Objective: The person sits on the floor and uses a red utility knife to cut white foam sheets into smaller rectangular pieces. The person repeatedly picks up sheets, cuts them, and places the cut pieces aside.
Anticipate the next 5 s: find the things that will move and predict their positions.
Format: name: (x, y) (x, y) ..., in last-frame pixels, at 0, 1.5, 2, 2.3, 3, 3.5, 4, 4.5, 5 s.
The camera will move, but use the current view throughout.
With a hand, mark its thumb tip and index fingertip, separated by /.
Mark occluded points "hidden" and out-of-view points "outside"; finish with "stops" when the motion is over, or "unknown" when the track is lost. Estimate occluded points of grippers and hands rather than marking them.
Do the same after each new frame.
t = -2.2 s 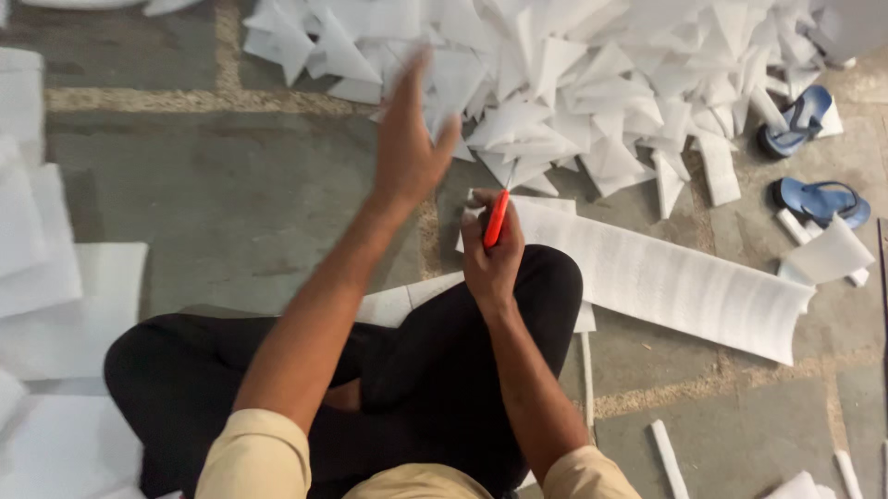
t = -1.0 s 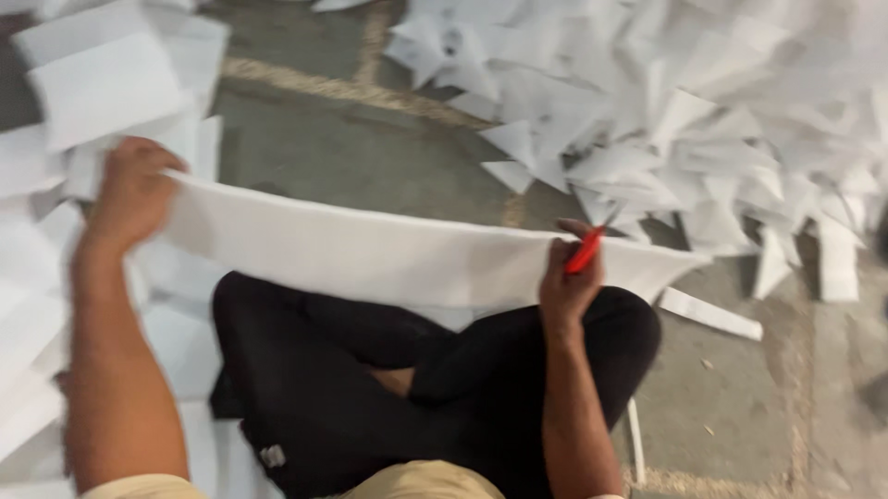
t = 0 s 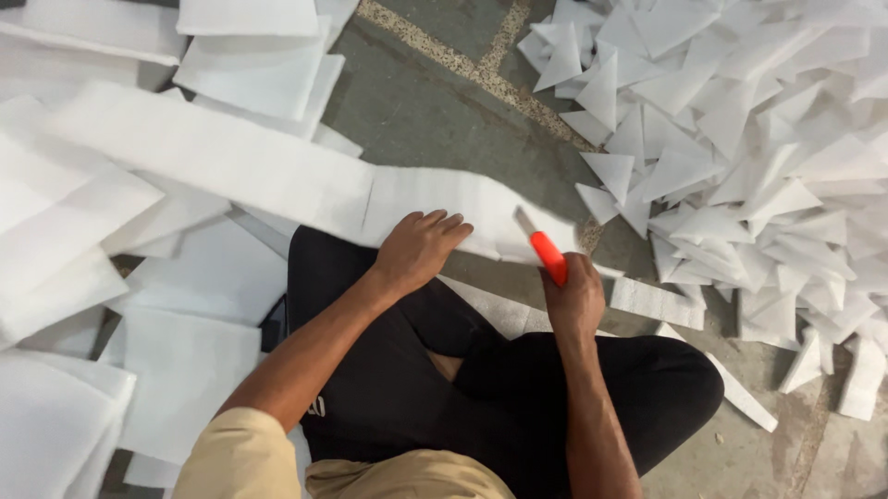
red utility knife: (547, 255) (646, 251) (607, 257) (573, 258) (587, 254) (570, 269) (664, 253) (645, 270) (597, 267)
white foam piece: hidden (550, 243) (546, 213) stops
white foam piece: hidden (327, 170) (465, 222) (515, 228) (484, 290) (453, 283) (435, 273) (432, 156) (468, 240)
white foam piece: hidden hidden hidden hidden hidden hidden (576, 247) (550, 240) (513, 266)
left hand: (446, 240)/(463, 228) (352, 225)/(375, 196) (487, 272)/(512, 255) (451, 243)/(466, 199) (498, 261)/(522, 223) (492, 288)/(494, 267) (470, 216)/(469, 199) (401, 151)/(400, 131) (456, 222)/(467, 208)
right hand: (541, 268)/(564, 260) (610, 259)/(614, 261) (568, 266)/(570, 265) (550, 266)/(548, 266) (565, 267)/(548, 265) (536, 278)/(559, 242) (623, 257)/(629, 259) (640, 263)/(632, 264) (588, 259)/(580, 262)

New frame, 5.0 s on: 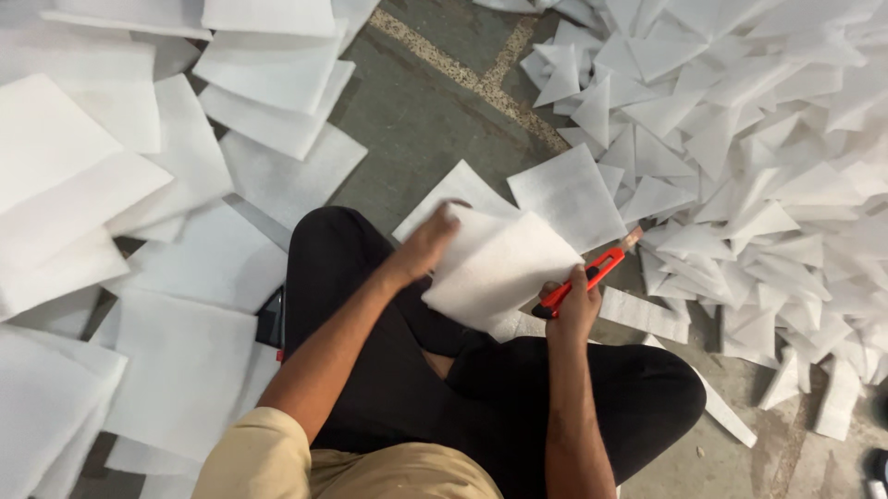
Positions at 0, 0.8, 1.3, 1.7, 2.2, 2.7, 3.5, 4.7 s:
red utility knife: (588, 276) (611, 246) (582, 218) (549, 199) (560, 211) (561, 232) (454, 215) (442, 175)
white foam piece: (566, 198) (583, 194) (505, 275) (417, 333) (425, 311) (433, 260) (359, 166) (340, 148)
white foam piece: (465, 243) (456, 200) (317, 123) (242, 166) stops
white foam piece: (506, 272) (459, 209) (335, 133) hidden hidden hidden hidden hidden
left hand: (455, 225)/(465, 212) (445, 211)/(430, 204) (315, 153)/(302, 148) (359, 190)/(304, 152) (426, 184)/(435, 189) (428, 203)/(436, 210) (419, 231)/(422, 190) (429, 218)/(426, 181)
right hand: (579, 267)/(572, 270) (597, 238)/(600, 233) (560, 237)/(565, 233) (531, 220)/(541, 216) (542, 213)/(545, 215) (537, 236)/(542, 232) (454, 248)/(466, 213) (443, 201)/(446, 169)

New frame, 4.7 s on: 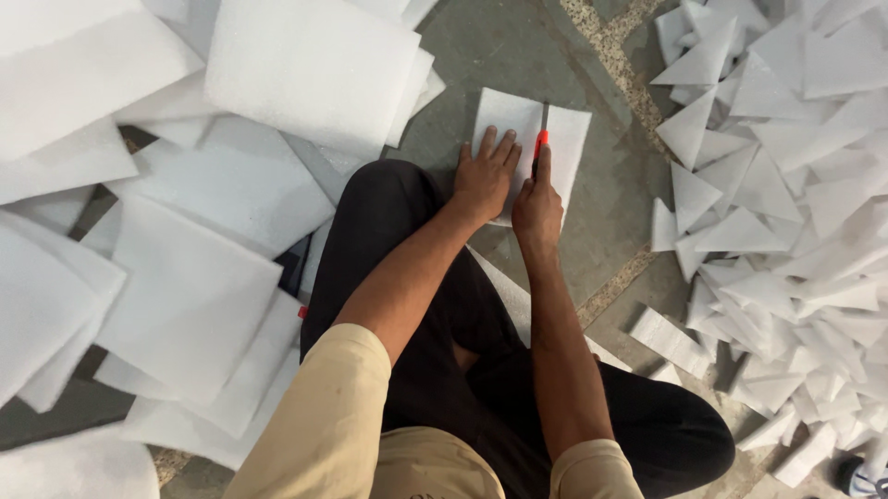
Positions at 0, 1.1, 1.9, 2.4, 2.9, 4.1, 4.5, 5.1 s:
red utility knife: (541, 147) (533, 271) (779, 284) (690, 270) (540, 212) (517, 274) (524, 201) (513, 229)
white foam piece: (529, 155) (524, 159) (523, 158) (528, 189) (532, 181) (530, 191) (544, 172) (544, 170)
narrow white foam offcut: hidden hidden (720, 167) (867, 226) stops
left hand: (501, 187)/(515, 143) (491, 213)/(513, 145) (513, 231)/(537, 176) (517, 191)/(532, 167) (496, 192)/(500, 165) (493, 192)/(508, 156) (495, 181)/(495, 179) (492, 185)/(492, 179)
right hand: (529, 178)/(549, 142) (524, 306)/(551, 278) (754, 281)/(745, 273) (654, 281)/(670, 263) (523, 249)/(552, 213) (510, 307)/(525, 271) (514, 236)/(534, 199) (507, 260)/(520, 224)

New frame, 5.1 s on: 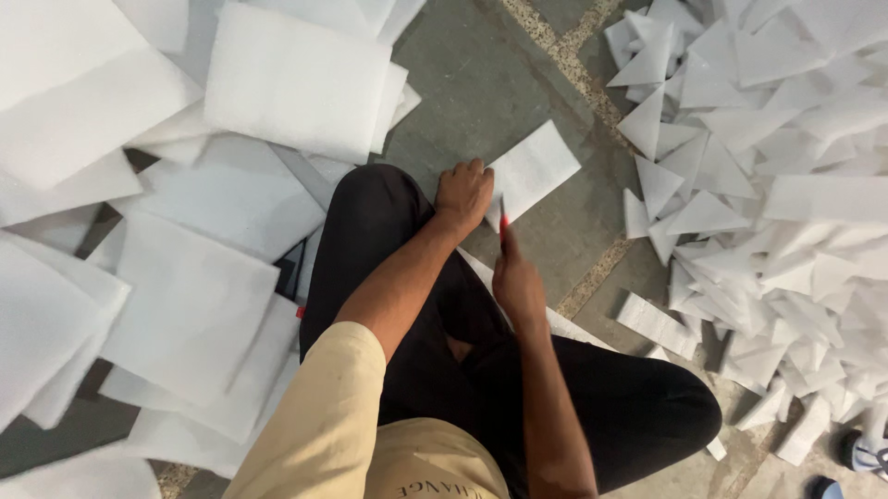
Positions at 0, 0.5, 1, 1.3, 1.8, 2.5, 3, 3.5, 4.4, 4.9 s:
red utility knife: (504, 227) (511, 281) (510, 189) (504, 171) (496, 236) (575, 248) (559, 246) (590, 251) (737, 287) (687, 246)
white foam piece: (527, 172) (499, 182) (518, 198) (519, 199) (517, 202) (525, 227) (522, 224) (552, 232) hidden hidden
white foam piece: (297, 83) (297, 83) (297, 83) (297, 83) (297, 83) (297, 83) (297, 83) (297, 83) (328, 65) outside
left hand: (480, 190)/(480, 184) (492, 203)/(493, 199) (480, 183)/(482, 170) (479, 182)/(481, 174) (477, 182)/(482, 164) (501, 205)/(502, 174) (513, 229)/(520, 194) (512, 201)/(499, 172) (319, 117)/(349, 63) (299, 30)/outside
right hand: (501, 256)/(510, 222) (507, 321)/(521, 287) (503, 226)/(518, 189) (498, 206)/(511, 171) (492, 269)/(501, 231) (554, 256)/(553, 257) (545, 247)/(543, 235) (550, 254)/(549, 256) (727, 267)/(714, 259) (656, 248)/(668, 237)

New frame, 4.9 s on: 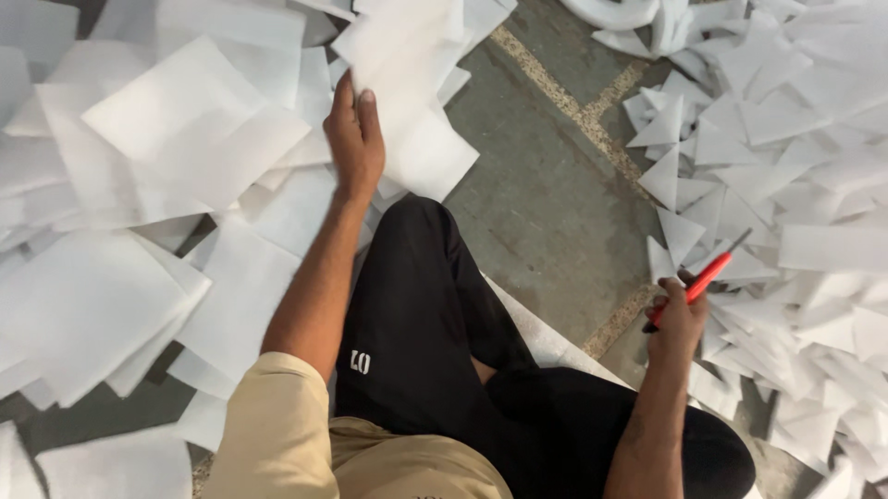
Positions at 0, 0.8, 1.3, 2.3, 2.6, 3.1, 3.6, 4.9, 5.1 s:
red utility knife: (701, 281) (585, 261) (537, 198) (534, 189) (532, 256) (561, 266) (583, 255) (568, 270) (541, 258)
white foam piece: (400, 62) (536, 230) (523, 209) (523, 206) (523, 209) (521, 214) (510, 211) (524, 227) (530, 228)
left hand: (366, 99)/(360, 73) (508, 268)/(531, 224) (502, 242)/(514, 199) (502, 241)/(514, 200) (503, 245)/(515, 201) (504, 244)/(519, 212) (503, 256)/(522, 212) (507, 236)/(507, 228) (505, 233)/(518, 207)
right hand: (671, 283)/(682, 274) (572, 281)/(592, 256) (530, 227)/(543, 197) (529, 214)/(538, 186) (530, 281)/(537, 250) (552, 288)/(562, 277) (561, 275)/(563, 287) (556, 293)/(577, 271) (532, 291)/(554, 259)

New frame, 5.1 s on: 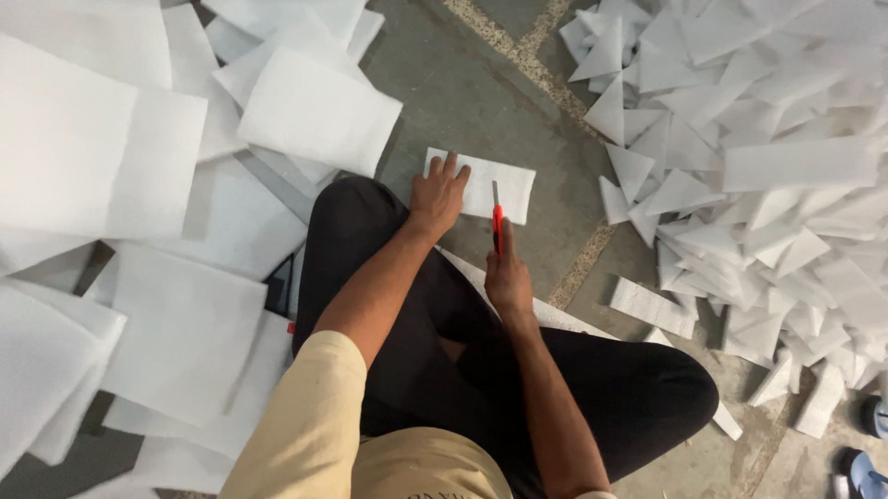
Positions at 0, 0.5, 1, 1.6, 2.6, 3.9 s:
red utility knife: (497, 219) (482, 188) (482, 212) (475, 190) (497, 261) (481, 189)
white foam piece: (480, 187) (477, 185) (481, 183) (489, 165) (483, 172) (499, 192)
left hand: (455, 196)/(465, 165) (460, 204)/(459, 160) (463, 207)/(460, 160) (451, 186)/(455, 172) (466, 214)/(466, 207) (456, 182)/(461, 168)
right hand: (492, 255)/(510, 218) (476, 219)/(487, 182) (485, 246)/(491, 213) (473, 221)/(482, 185) (499, 297)/(508, 262) (483, 210)/(484, 180)

